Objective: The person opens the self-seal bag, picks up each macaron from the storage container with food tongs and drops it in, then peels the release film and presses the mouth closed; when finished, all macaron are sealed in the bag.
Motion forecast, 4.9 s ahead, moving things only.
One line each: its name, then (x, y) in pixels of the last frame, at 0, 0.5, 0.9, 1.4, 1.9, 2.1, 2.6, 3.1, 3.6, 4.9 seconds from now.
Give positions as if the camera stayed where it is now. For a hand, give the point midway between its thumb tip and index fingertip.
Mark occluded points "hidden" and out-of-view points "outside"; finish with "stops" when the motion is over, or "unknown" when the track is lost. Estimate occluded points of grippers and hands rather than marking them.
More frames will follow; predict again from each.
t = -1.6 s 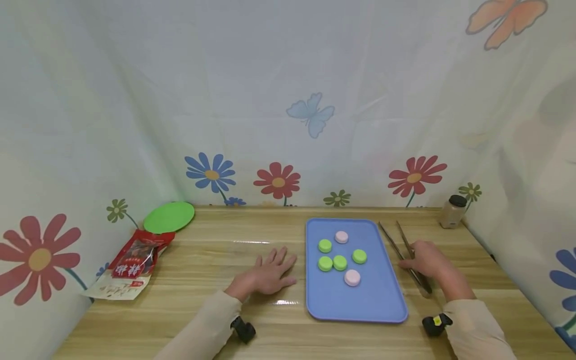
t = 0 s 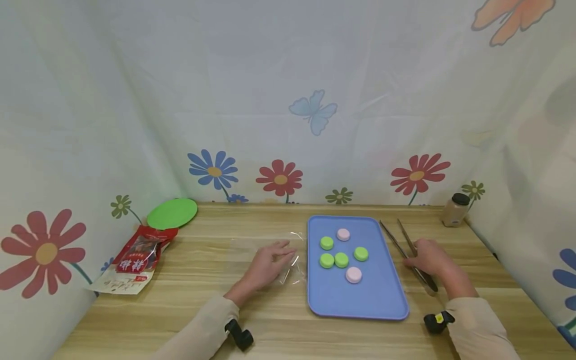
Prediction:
metal food tongs: (410, 256) (418, 257) (419, 253) (398, 245) (384, 244) (384, 244) (371, 245) (331, 256) (307, 255) (297, 257)
pink macaron: (343, 234) (343, 234) (343, 234) (343, 234) (343, 234) (343, 234) (326, 238) (289, 256) hidden hidden
right hand: (400, 258) (409, 263) (408, 253) (386, 248) (381, 250) (380, 248) (370, 250) (334, 258) (315, 259) (309, 261)

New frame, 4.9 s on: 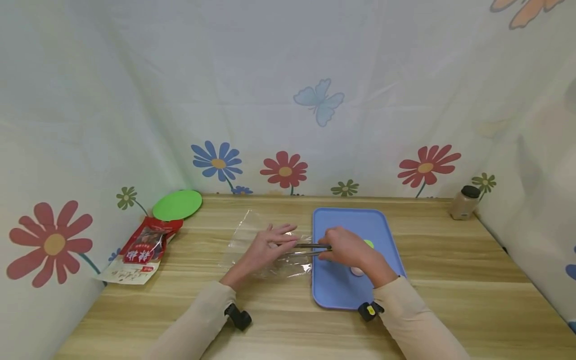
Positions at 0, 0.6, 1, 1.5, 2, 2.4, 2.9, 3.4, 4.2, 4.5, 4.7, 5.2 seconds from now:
metal food tongs: (301, 249) (301, 248) (293, 246) (294, 249) (293, 250) (303, 248) (307, 248) (302, 249) (295, 249) (289, 248) (289, 250) (336, 252)
right hand: (313, 253) (309, 249) (300, 249) (302, 252) (302, 255) (309, 252) (315, 254) (308, 254) (302, 251) (297, 255) (297, 258) (346, 259)

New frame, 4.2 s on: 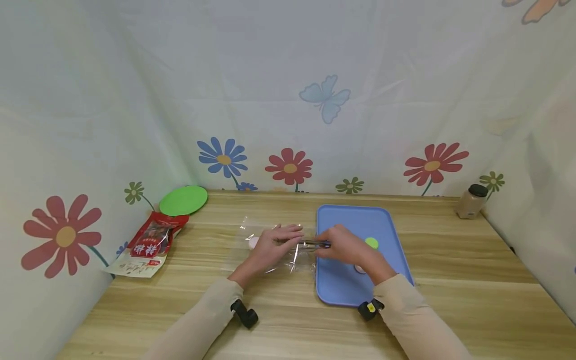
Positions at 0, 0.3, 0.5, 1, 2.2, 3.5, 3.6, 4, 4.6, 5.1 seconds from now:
metal food tongs: (300, 245) (294, 245) (294, 246) (340, 249) (380, 240) (317, 243) (312, 242) (301, 239) (295, 239) (323, 242)
green macaron: (336, 230) (336, 230) (336, 230) (336, 230) (336, 231) (283, 240) (279, 240) (257, 235) stops
right hand: (307, 247) (302, 251) (302, 254) (351, 256) (389, 245) (322, 247) (319, 246) (307, 246) (302, 246) (330, 251)

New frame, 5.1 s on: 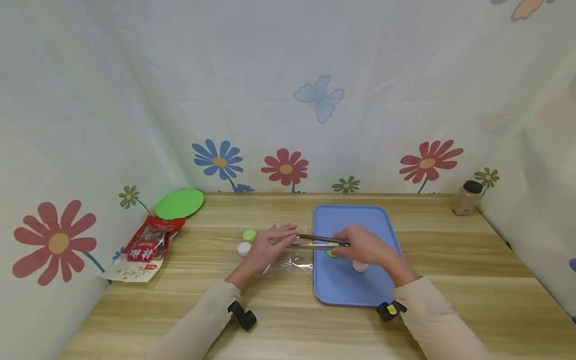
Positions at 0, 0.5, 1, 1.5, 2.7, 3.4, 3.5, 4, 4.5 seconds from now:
metal food tongs: (320, 242) (368, 235) (378, 235) (406, 240) (408, 240) (410, 244) (410, 244) (408, 242) (382, 241)
green macaron: (368, 243) (368, 243) (368, 243) (368, 243) (359, 238) (363, 239) (363, 240) (361, 237) (334, 239)
right hand: (327, 251) (380, 245) (386, 244) (413, 249) (417, 245) (416, 250) (416, 250) (414, 248) (391, 245)

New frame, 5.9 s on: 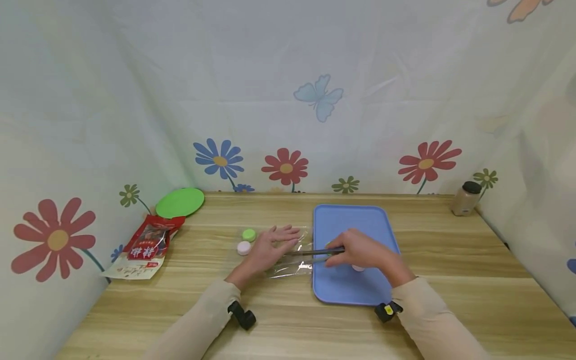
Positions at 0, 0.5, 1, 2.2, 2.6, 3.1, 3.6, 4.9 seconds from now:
metal food tongs: (311, 253) (299, 254) (290, 256) (285, 256) (288, 256) (286, 256) (309, 255) (392, 246)
right hand: (318, 258) (302, 258) (295, 259) (295, 265) (294, 263) (293, 264) (314, 261) (401, 253)

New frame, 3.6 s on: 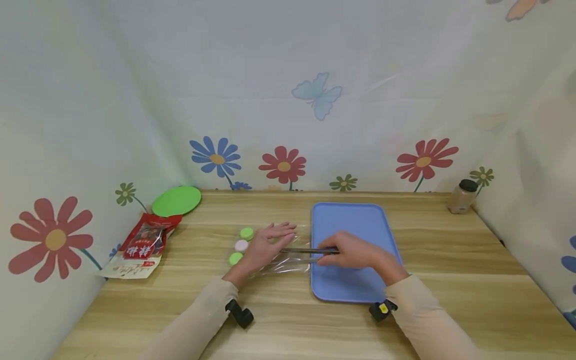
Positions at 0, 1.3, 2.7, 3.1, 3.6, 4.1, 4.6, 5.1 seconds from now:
metal food tongs: (307, 253) (389, 244) (321, 242) (300, 236) (296, 235) (302, 237) (372, 243) (374, 247)
green macaron: (346, 244) (346, 244) hidden (274, 240) hidden hidden hidden hidden
right hand: (312, 259) (398, 251) (332, 243) (312, 241) (305, 239) (315, 242) (381, 252) (385, 255)

